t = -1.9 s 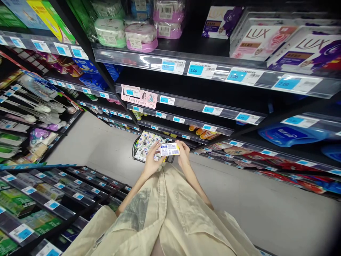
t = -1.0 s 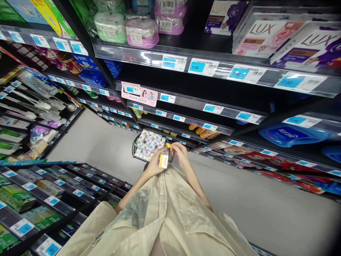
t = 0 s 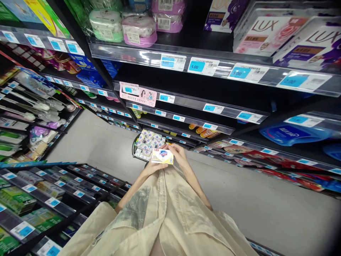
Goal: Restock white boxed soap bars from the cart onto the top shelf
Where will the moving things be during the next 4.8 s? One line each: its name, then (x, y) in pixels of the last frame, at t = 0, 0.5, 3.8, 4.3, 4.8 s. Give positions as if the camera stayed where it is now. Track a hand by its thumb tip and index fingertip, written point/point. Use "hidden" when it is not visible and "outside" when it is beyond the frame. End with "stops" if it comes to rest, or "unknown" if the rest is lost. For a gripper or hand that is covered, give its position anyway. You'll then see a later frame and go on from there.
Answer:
white and yellow soap box: (163, 156) (163, 155) outside outside outside
right hand: (168, 146)/(167, 151) (168, 147)/(167, 149) outside outside outside

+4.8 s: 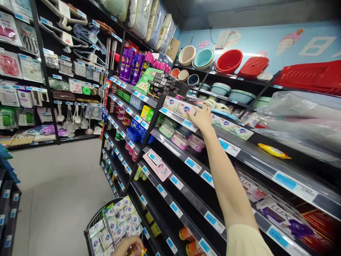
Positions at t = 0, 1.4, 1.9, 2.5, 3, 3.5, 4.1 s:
white and pink soap box: hidden hidden hidden hidden (121, 238) (102, 251) (110, 220)

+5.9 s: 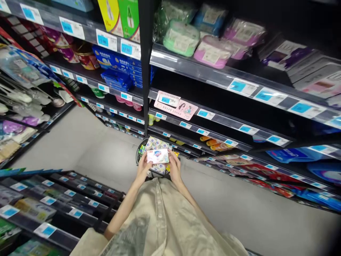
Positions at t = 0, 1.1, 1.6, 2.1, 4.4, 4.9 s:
white and pink soap box: (158, 156) (155, 172) (156, 169) (167, 171) outside outside
left hand: (151, 160)/(148, 150) (163, 181)/(160, 165) (157, 177)/(150, 161) (162, 172)/(162, 164) unknown
right hand: (169, 156)/(166, 150) (149, 181)/(152, 160) (167, 176)/(167, 160) (170, 172)/(168, 163) unknown

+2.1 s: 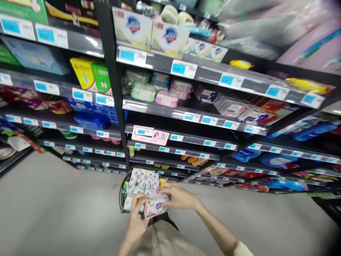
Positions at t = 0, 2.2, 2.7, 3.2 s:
white and pink soap box: (156, 206) (188, 40) (188, 40) hidden
right hand: (158, 207)/(155, 196) outside/(206, 8) (173, 169)/(170, 173) (183, 184)/(183, 186)

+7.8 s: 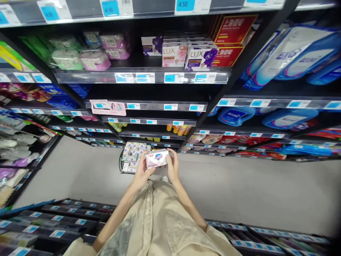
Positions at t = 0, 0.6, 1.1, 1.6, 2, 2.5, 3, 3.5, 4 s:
white and pink soap box: (157, 159) (166, 162) (180, 164) (182, 162) (183, 163) (162, 169) (163, 163) (146, 158) (136, 150)
left hand: (154, 167)/(147, 150) (163, 171)/(164, 165) (172, 186)/(180, 184) (173, 184)/(180, 180) (173, 182)/(181, 174) (163, 176)/(161, 163) (159, 169)/(154, 158) (139, 163)/(136, 155) (131, 154)/(131, 148)
right hand: (166, 155)/(166, 151) (175, 160)/(159, 158) (175, 176)/(170, 166) (184, 161)/(177, 152) (193, 163)/(174, 156) (167, 168)/(164, 160) unknown

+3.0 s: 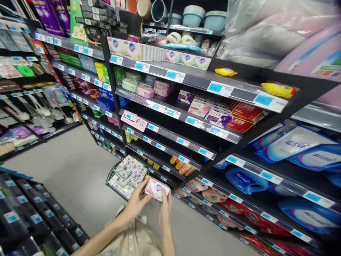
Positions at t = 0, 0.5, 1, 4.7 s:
white and pink soap box: (157, 189) (143, 173) (136, 158) hidden
left hand: (151, 193)/(150, 179) (137, 177)/(136, 168) (133, 165)/(135, 159) (117, 159)/(123, 162)

